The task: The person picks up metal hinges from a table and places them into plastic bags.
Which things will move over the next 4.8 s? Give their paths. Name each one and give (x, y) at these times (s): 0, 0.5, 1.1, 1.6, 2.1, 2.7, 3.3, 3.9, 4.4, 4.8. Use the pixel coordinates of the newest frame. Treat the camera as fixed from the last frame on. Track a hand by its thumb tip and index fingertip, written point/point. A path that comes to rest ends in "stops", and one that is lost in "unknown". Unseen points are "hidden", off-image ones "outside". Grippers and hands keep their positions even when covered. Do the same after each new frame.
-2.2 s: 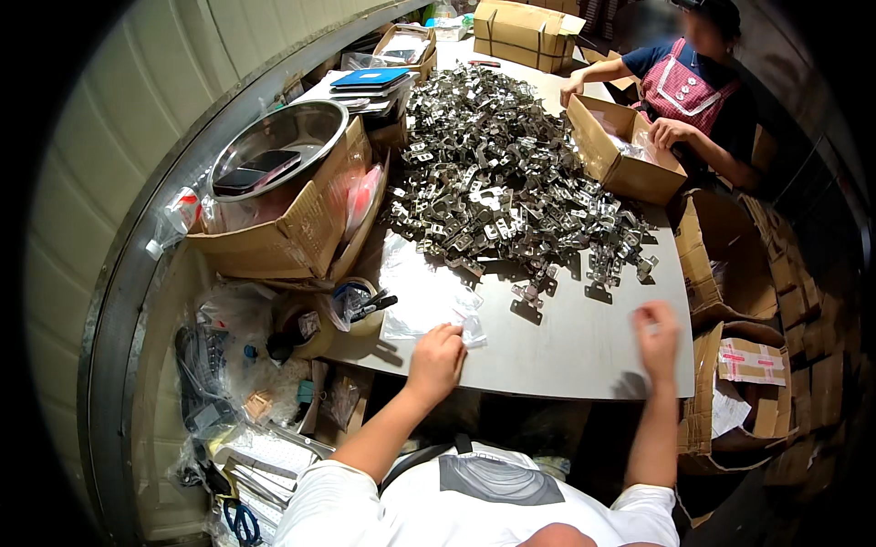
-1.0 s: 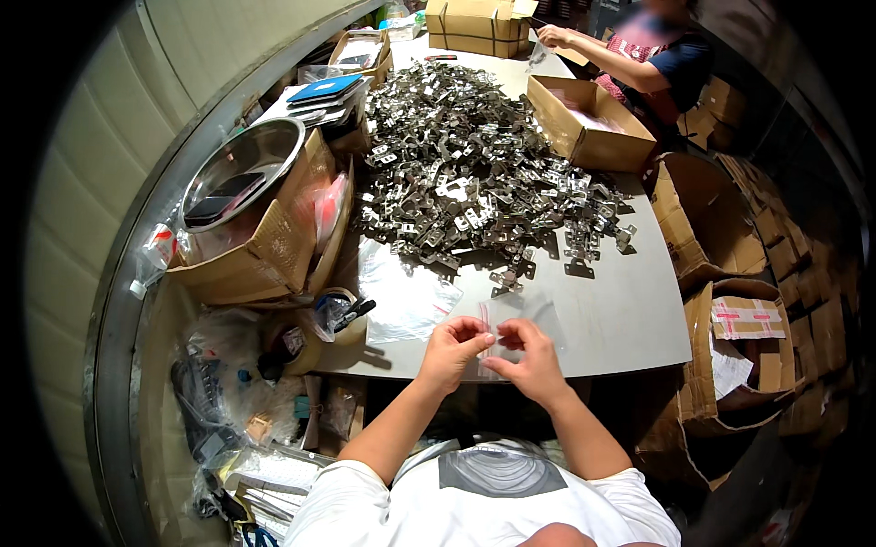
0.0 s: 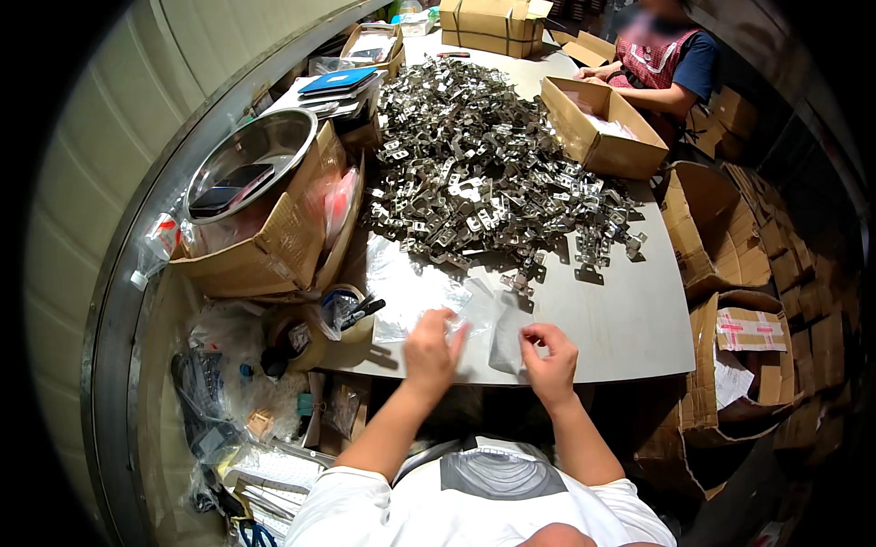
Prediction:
clear zip bag: (511, 335) (507, 330) (508, 340) (497, 339) (473, 321) (532, 308) (547, 318) stops
metal hinge: (521, 275) (521, 275) (521, 275) (521, 275) (546, 282) (571, 359) (554, 316) stops
metal hinge: hidden hidden hidden hidden hidden hidden hidden (601, 248) (603, 316) (584, 305)
metal hinge: (590, 253) (590, 253) (590, 253) (590, 253) (590, 253) (590, 253) (590, 253) (597, 243) (590, 299) (573, 291)
left hand: (466, 327)/(451, 317) (508, 351)/(513, 357) (523, 373)/(518, 375) (465, 339)/(463, 328) (453, 341)/(469, 315) (529, 347)/(539, 321) (543, 369)/(567, 345) (540, 361)/(551, 340) stops
right hand: (522, 341)/(525, 332) (518, 368)/(521, 359) (541, 364)/(533, 361) (521, 375)/(525, 369) (568, 286)/(571, 282) (586, 369)/(592, 364) (571, 355)/(581, 354) (598, 258)/(597, 252) (612, 342)/(620, 327) (592, 337)/(601, 322)

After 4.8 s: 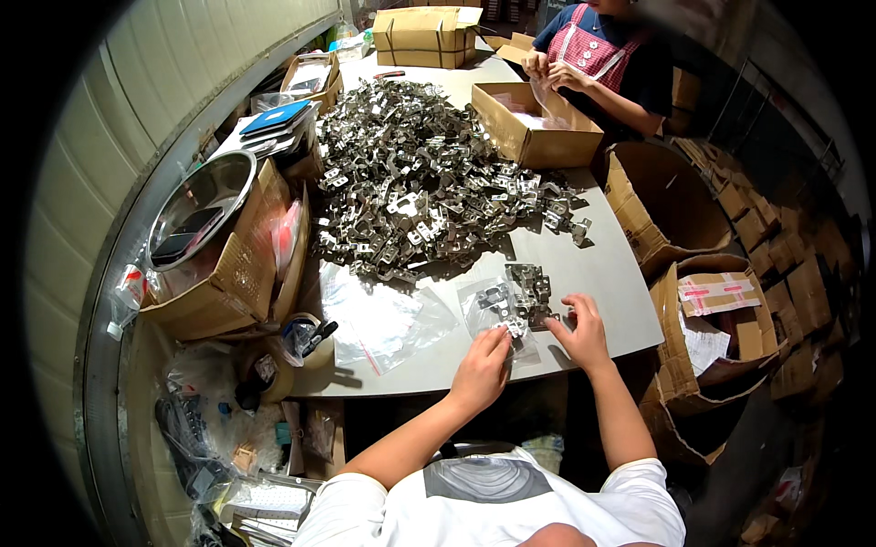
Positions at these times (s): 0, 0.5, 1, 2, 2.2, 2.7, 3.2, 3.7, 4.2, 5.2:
clear zip bag: (497, 319) (496, 318) (498, 317) (496, 325) (491, 326) (472, 331) (465, 334) (486, 387) (498, 381) (672, 192)
metal hinge: (501, 313) (501, 313) (502, 311) (493, 322) (483, 319) (464, 330) (455, 327) (473, 399) (495, 387) (669, 196)
metal hinge: (538, 298) (580, 291) (582, 323) (521, 349) (496, 329) (479, 332) (470, 327) (492, 393) (505, 386) (678, 189)
left hand: (502, 363)/(508, 335) (503, 364)/(509, 336) (503, 365)/(510, 337) (508, 377)/(530, 345) (501, 398)/(520, 363) (492, 389)/(502, 352) (457, 373)/(463, 365) (479, 369)/(475, 348) (491, 366)/(462, 371) (390, 394)/(384, 360)
right hand: (551, 327)/(558, 312) (594, 293)/(597, 299) (579, 361)/(586, 346) (519, 368)/(517, 365) (515, 369)/(515, 365) (510, 364)/(505, 358) (488, 373)/(482, 356) (510, 373)/(516, 361) (509, 371)/(514, 366) (652, 233)/(656, 233)

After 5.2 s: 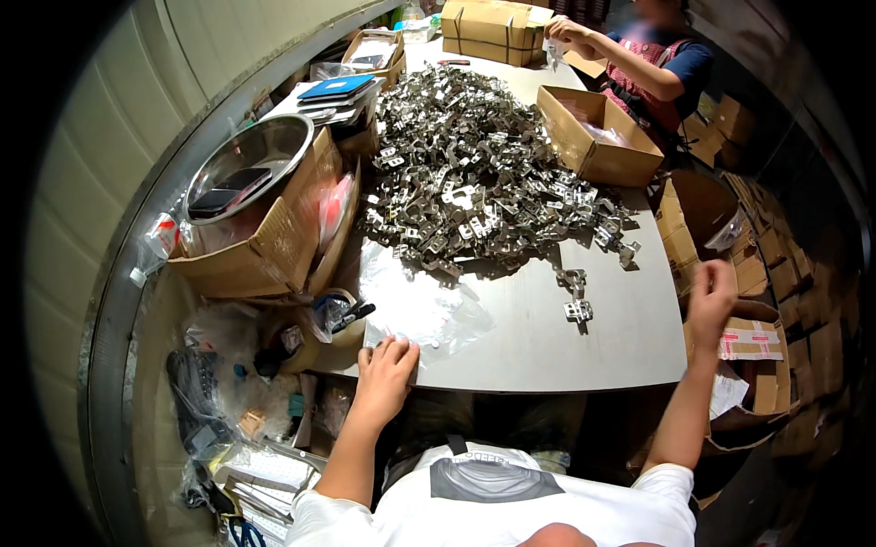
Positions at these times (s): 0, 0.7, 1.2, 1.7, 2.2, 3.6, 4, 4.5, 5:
clear zip bag: (438, 325) (486, 351) (492, 365) (493, 378) (490, 394) (546, 350) (537, 311) (512, 321) (521, 326)
metal hinge: (575, 297) (575, 297) (575, 297) (575, 297) (575, 297) (561, 340) (540, 309) (514, 316) (524, 316)
metal hinge: (626, 252) (626, 252) (626, 252) (626, 252) (626, 252) (626, 252) (633, 258) (570, 343) (553, 374)
left hand: (413, 384)/(413, 349) (504, 378)/(508, 377) (512, 382)/(513, 385) (516, 391)/(509, 391) (474, 364)/(477, 360) (542, 349)/(557, 313) (538, 303)/(560, 284) (499, 376)/(519, 353) (516, 386)/(543, 356)
right hand: (699, 270)/(703, 270) (518, 385)/(516, 377) (520, 393)/(530, 379) (532, 390)/(527, 388) (506, 423)/(522, 416) (559, 337)/(569, 331) (636, 252)/(641, 260) (589, 366)/(589, 359) (567, 385)/(562, 384)

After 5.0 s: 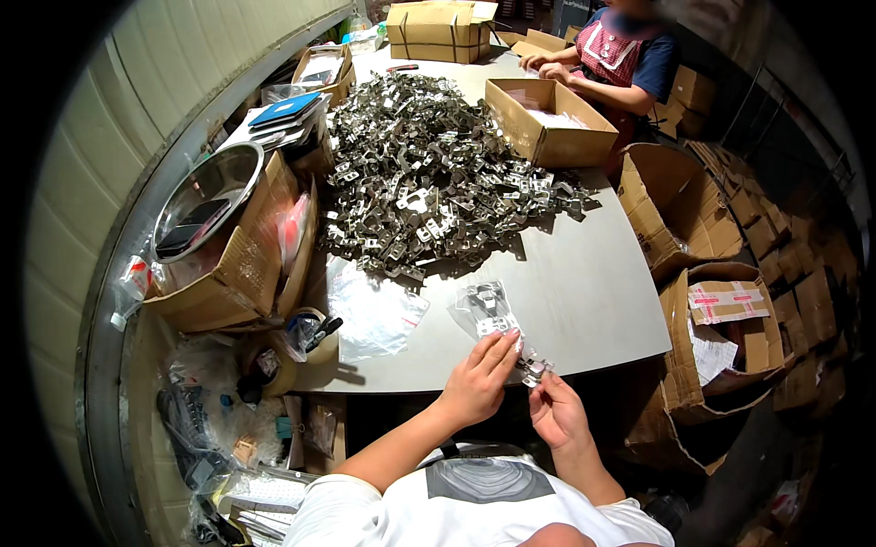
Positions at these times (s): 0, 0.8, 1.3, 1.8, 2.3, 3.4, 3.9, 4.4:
clear zip bag: (489, 320) (478, 342) (504, 397) (506, 392) (563, 352) hidden hidden hidden
clear zip bag: hidden hidden hidden hidden hidden (412, 330) (500, 365) (506, 371)
metal hinge: (490, 310) (466, 337) (494, 405) (502, 398) (553, 355) hidden hidden hidden
metal hinge: (530, 364) (489, 337) (509, 404) (517, 399) (573, 354) hidden hidden hidden
left hand: (495, 381)/(516, 347) (463, 388)/(471, 382) (492, 380)/(471, 375) (501, 380)/(467, 372) (468, 352)/(452, 343) (417, 347)/(413, 347) (466, 365)/(458, 335) (490, 369)/(493, 365)
right hand: (546, 372)/(541, 372) (500, 387)/(498, 375) (512, 386)/(516, 373) (516, 385)/(519, 378) (602, 318)/(607, 318) (438, 335)/(443, 314) (525, 349)/(511, 341) (518, 350)/(513, 339)

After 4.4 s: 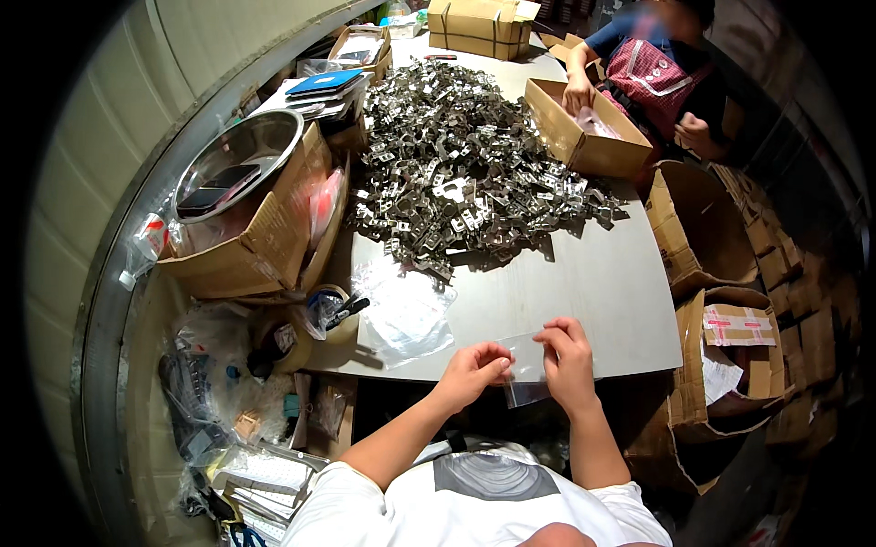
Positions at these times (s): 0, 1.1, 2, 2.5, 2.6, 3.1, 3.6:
clear zip bag: (524, 369) (500, 331) (483, 375) (501, 315) (506, 335) (503, 309) (522, 318)
metal hinge: hidden hidden (560, 232) (590, 317) (587, 320) (563, 344) (538, 356)
left hand: (508, 366)/(511, 362) (514, 365)/(511, 373) (458, 367)/(476, 367) (474, 350)/(489, 338) (487, 363)/(503, 346) (500, 349)/(507, 326) (524, 364)/(533, 336)
right hand: (538, 350)/(535, 338) (523, 374)/(528, 359) (551, 233)/(554, 223) (588, 282)/(585, 279) (591, 292)/(597, 280) (578, 359)/(586, 357) (533, 370)/(543, 364)

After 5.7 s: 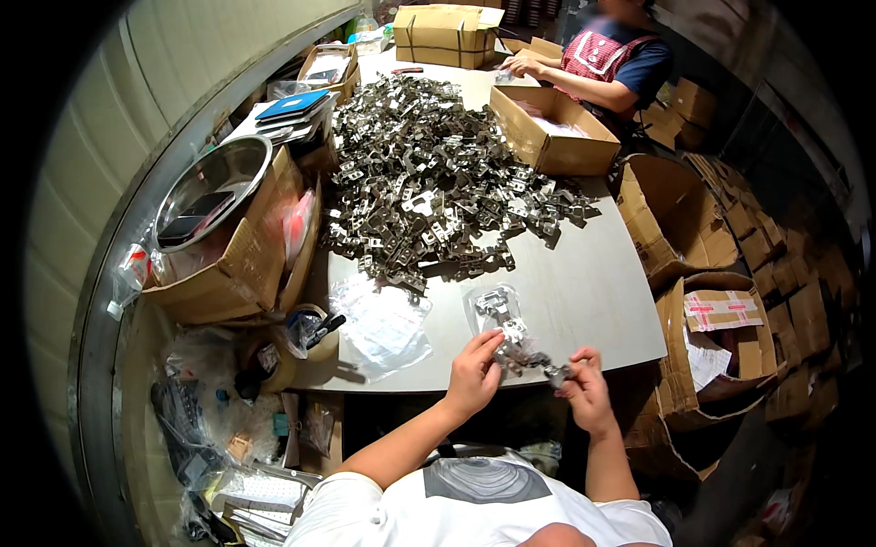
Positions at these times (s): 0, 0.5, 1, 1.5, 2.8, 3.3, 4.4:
clear zip bag: (498, 323) (498, 324) (482, 335) (510, 388) (518, 380) (542, 354) hidden
metal hinge: (501, 317) (491, 315) (474, 327) (500, 396) (507, 381) (533, 361) hidden
metal hinge: (534, 362) (520, 354) (491, 329) (516, 395) (526, 383) (550, 357) hidden
left hand: (491, 365)/(503, 338) (502, 369)/(521, 339) (465, 379)/(475, 368) (494, 367)/(487, 354) (484, 364)/(455, 356) (470, 347)/(449, 342) (455, 353)/(447, 352)
right hand: (563, 379)/(563, 380) (519, 372)/(518, 368) (507, 377)/(507, 357) (523, 374)/(529, 357) (557, 385)/(564, 379) (588, 324)/(597, 321) (470, 350)/(469, 337)

